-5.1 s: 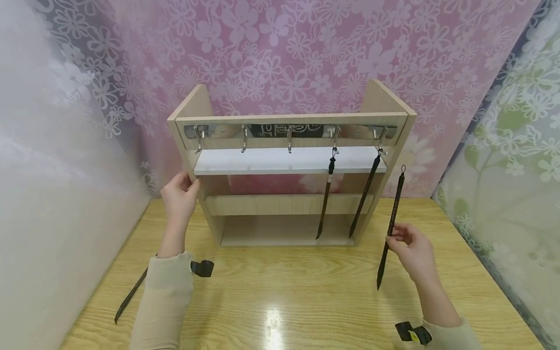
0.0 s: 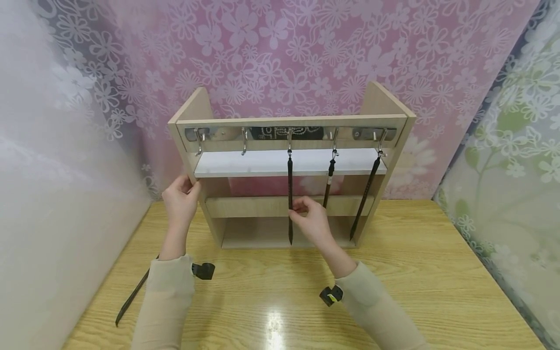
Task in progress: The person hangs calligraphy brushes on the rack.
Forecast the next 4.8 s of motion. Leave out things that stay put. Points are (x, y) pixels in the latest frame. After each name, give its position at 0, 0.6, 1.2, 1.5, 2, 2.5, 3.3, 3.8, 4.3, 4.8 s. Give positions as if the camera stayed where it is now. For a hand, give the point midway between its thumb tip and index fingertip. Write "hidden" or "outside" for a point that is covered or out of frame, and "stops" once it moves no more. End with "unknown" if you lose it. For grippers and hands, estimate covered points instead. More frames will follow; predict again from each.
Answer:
left hand: (205, 179) (205, 179) (205, 179) (205, 179) (205, 179) (205, 179) (206, 178) (206, 179) (206, 179) (200, 197)
right hand: (296, 209) (297, 211) (313, 213) (328, 210) (354, 204) (379, 197) (386, 181) stops

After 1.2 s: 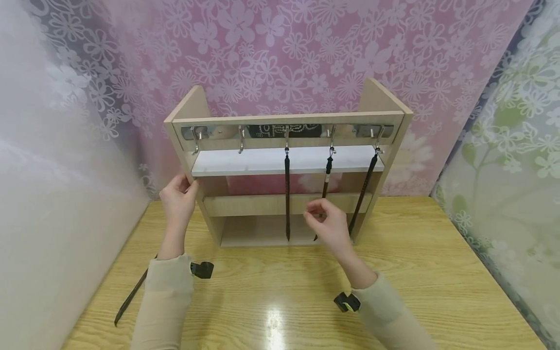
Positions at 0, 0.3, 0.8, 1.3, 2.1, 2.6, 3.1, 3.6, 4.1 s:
left hand: (203, 178) (203, 178) (202, 178) (203, 178) (203, 177) (203, 178) (203, 178) (197, 196) (187, 225)
right hand: (311, 211) (326, 208) (352, 201) (377, 194) (384, 178) stops

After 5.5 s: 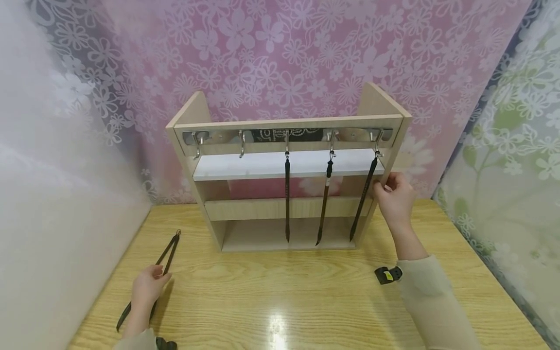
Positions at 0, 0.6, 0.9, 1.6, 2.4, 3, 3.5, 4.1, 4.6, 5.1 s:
dark brown calligraphy brush: (165, 272) (165, 273) (165, 273) (166, 272) (170, 249) (176, 226) (183, 215) (209, 212) (229, 210) (240, 209)
left hand: (173, 269) (170, 271) (171, 273) (172, 275) (178, 246) (186, 230) (196, 223) (221, 223) (239, 221) (248, 219)

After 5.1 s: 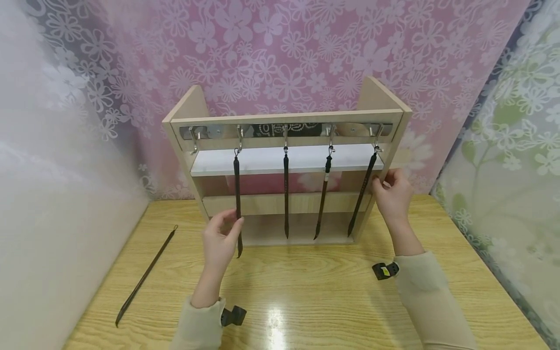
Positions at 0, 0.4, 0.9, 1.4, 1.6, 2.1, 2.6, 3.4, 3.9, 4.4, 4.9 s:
dark brown calligraphy brush: (238, 205) (240, 205) (239, 205) (240, 206) (240, 206) (239, 206) (241, 202) (246, 193) stops
left hand: (247, 215) (249, 214) (248, 213) (248, 213) (248, 214) (249, 213) (250, 211) (255, 204) stops

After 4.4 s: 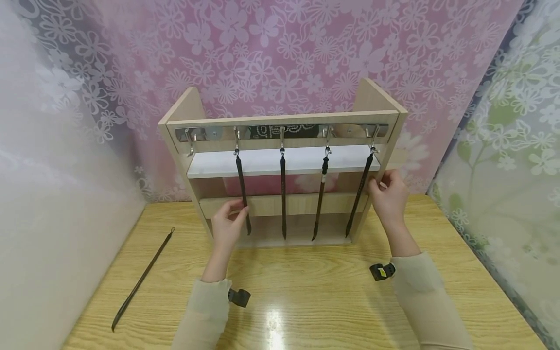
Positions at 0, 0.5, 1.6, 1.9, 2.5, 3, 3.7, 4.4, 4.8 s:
left hand: (252, 205) (253, 205) (218, 226) (202, 235) (168, 252) (160, 262) (159, 270) (149, 273) (149, 274)

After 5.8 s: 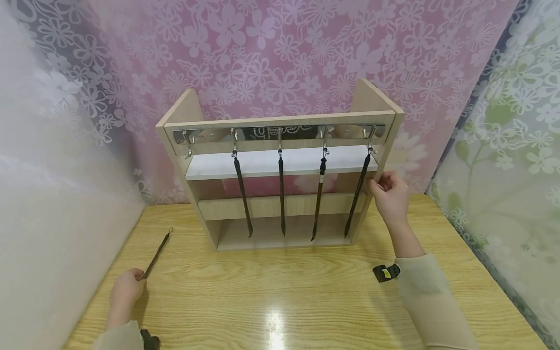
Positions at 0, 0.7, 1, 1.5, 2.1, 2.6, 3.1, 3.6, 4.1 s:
dark brown calligraphy brush: (145, 276) (150, 260) (156, 251) (163, 238) (174, 223) (185, 218) (196, 215) (198, 215) (201, 210)
left hand: (150, 276) (156, 260) (163, 253) (171, 244) (186, 234) (197, 230) (207, 227) (208, 225) (212, 221)

